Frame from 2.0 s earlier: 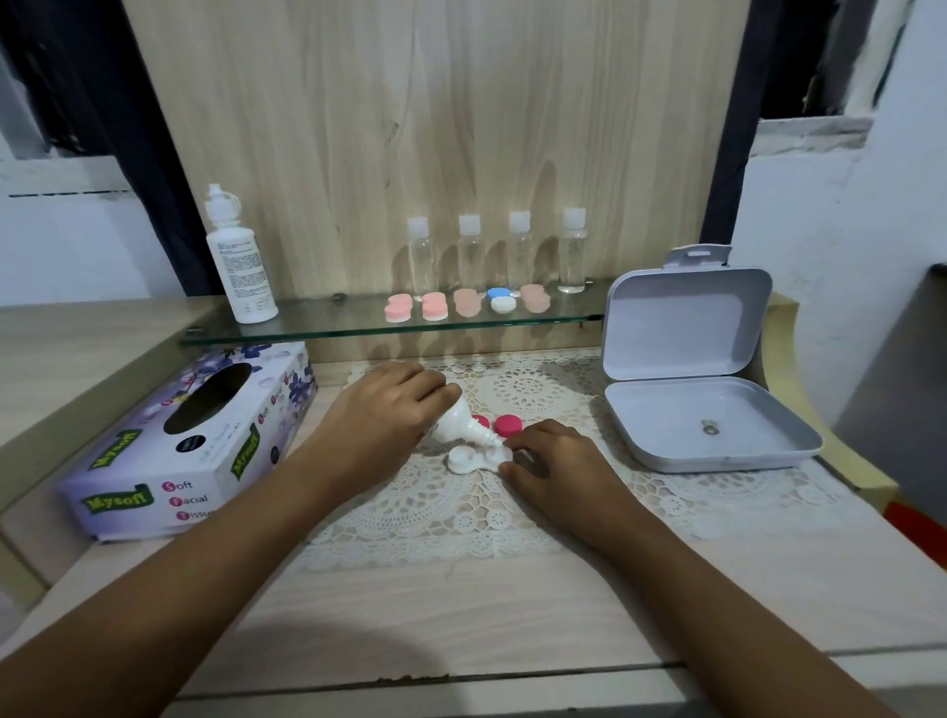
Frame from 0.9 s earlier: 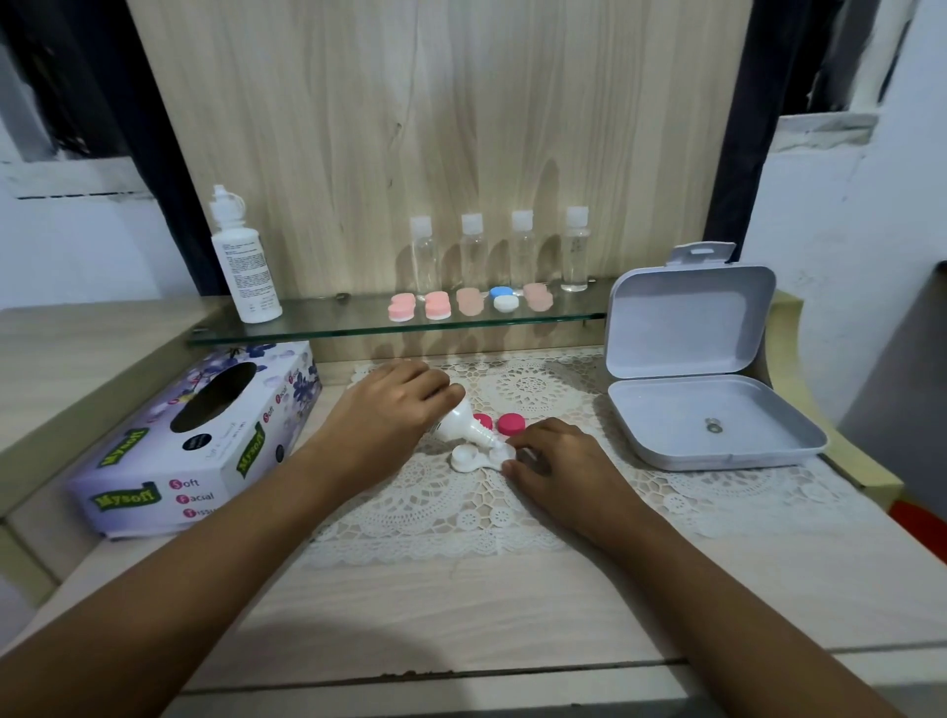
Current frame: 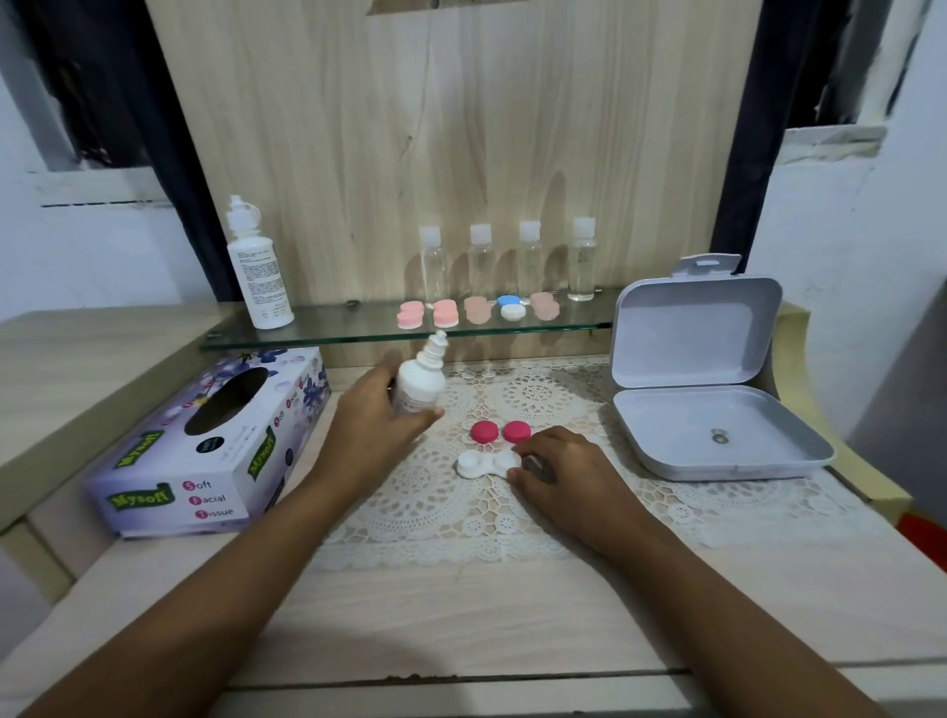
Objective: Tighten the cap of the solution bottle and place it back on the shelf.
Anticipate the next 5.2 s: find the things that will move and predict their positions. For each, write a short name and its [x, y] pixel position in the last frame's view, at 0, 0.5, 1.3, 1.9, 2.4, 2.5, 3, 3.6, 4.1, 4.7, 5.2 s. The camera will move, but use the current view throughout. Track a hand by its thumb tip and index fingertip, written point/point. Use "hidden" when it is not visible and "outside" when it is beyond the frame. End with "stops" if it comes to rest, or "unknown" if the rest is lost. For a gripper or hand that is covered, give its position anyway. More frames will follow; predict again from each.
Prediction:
small white solution bottle: [419, 386] [381, 396] stops
hot pink lens case lid: [484, 431] [484, 431] [486, 437] [469, 438] [470, 461] stops
left hand: [442, 403]/[420, 361] [416, 400]/[375, 376] [502, 424]/[486, 429] [478, 441]/[483, 427] [476, 468]/[486, 442] [473, 472]/[491, 443] [485, 466]/[493, 421] [477, 476]/[498, 426] [488, 467]/[484, 420] [480, 469]/[486, 427] [492, 470]/[471, 426]

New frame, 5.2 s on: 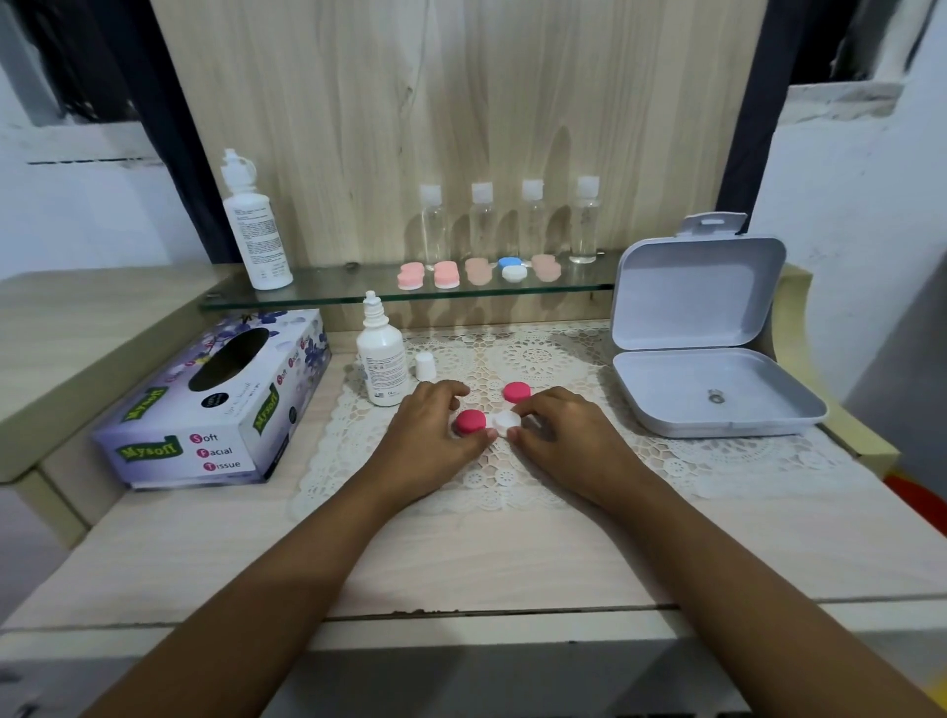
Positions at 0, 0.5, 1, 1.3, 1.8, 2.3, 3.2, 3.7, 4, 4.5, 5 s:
hot pink lens case lid: [516, 391] [516, 391] [516, 391] [516, 391] [518, 392] [507, 414] stops
left hand: [493, 428]/[472, 386] [489, 419]/[469, 403] [483, 419]/[479, 402] [482, 426]/[474, 412] [482, 425]/[476, 411] [484, 424]/[476, 412] [484, 425]/[476, 412] [484, 425]/[476, 410] [485, 426]/[477, 413] [484, 426]/[476, 412] [484, 421]/[478, 400]
right hand: [510, 422]/[508, 403] [510, 421]/[508, 403] [512, 423]/[510, 405] [535, 389]/[525, 377] [517, 392]/[501, 379] [502, 414]/[493, 393] [496, 425]/[497, 398] [495, 420]/[491, 378] [496, 421]/[494, 380] [503, 417]/[493, 383] [511, 423]/[497, 394]

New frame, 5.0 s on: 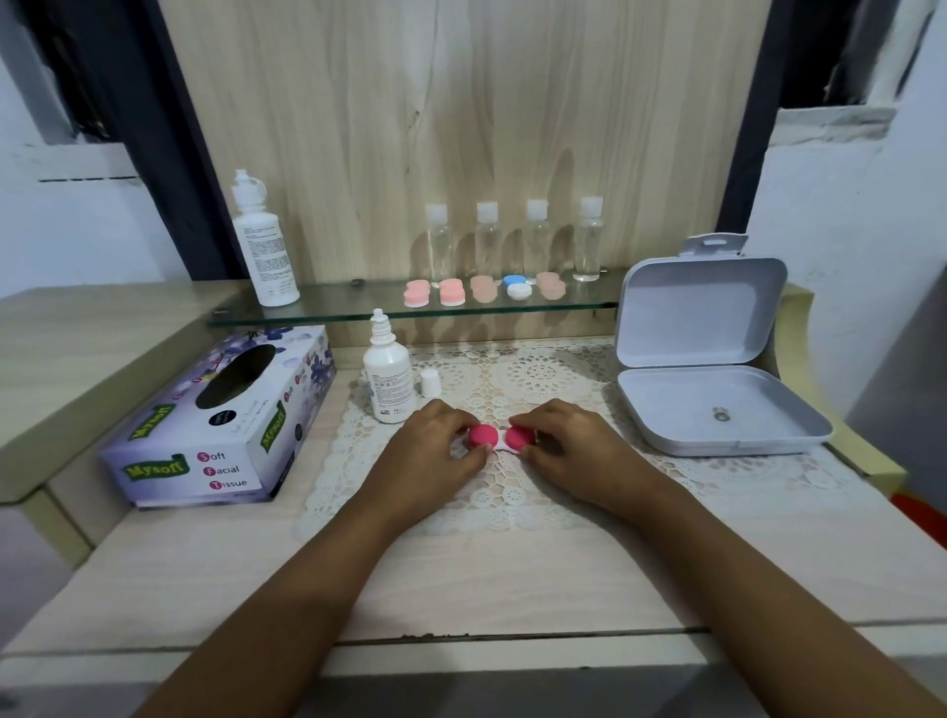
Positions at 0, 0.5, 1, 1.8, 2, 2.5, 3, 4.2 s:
white contact lens case base: [500, 441] [573, 331] [592, 297] [583, 288] stops
hot pink lens case lid: [482, 435] [558, 319] [589, 287] [583, 279] stops
hot pink lens case lid: [518, 437] [585, 333] [598, 297] hidden hidden hidden [585, 286] [585, 286]
left hand: [490, 439]/[484, 417] [492, 441]/[482, 404] [492, 440]/[482, 404] [492, 441]/[480, 405] [492, 440]/[482, 403] [492, 441]/[482, 403] [484, 430]/[482, 410] [426, 386]/[398, 362]
right hand: [517, 441]/[503, 412] [575, 335]/[579, 328] [589, 298]/[606, 294] [604, 291]/[600, 291] [603, 291]/[597, 288] [591, 284]/[592, 280] [497, 436]/[501, 413] [437, 379]/[427, 361]

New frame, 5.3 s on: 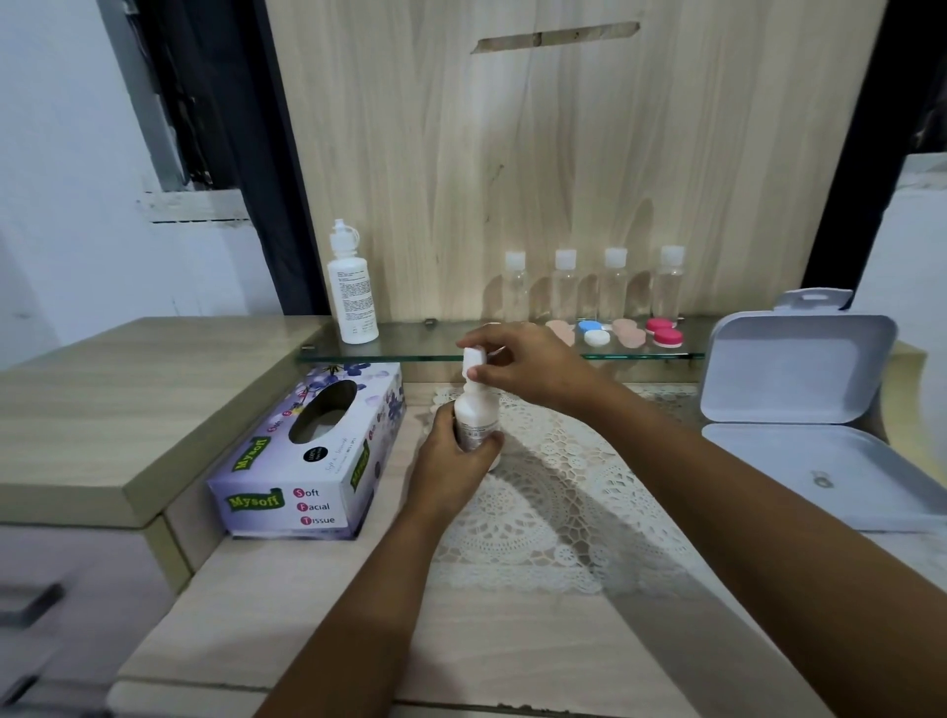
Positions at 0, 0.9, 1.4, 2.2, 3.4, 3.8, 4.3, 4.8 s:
small white solution bottle: [476, 416] [477, 417] [477, 418] [478, 417] [479, 417] [476, 412] [425, 275] [443, 295]
white bottle cap: [473, 363] [474, 361] [475, 361] [477, 365] [477, 371] [477, 364] [417, 219] [438, 246]
left hand: [501, 429]/[480, 406] [502, 428]/[479, 404] [504, 428]/[481, 406] [504, 429]/[483, 406] [504, 430]/[479, 404] [500, 423]/[473, 395] [449, 280]/[417, 269] [464, 305]/[428, 291]
right hand: [467, 366]/[455, 338] [447, 366]/[455, 333] [445, 363]/[463, 328] [459, 369]/[472, 352] [548, 457]/[544, 452] [547, 457]/[545, 457] [546, 454]/[541, 446] [546, 454]/[539, 441]

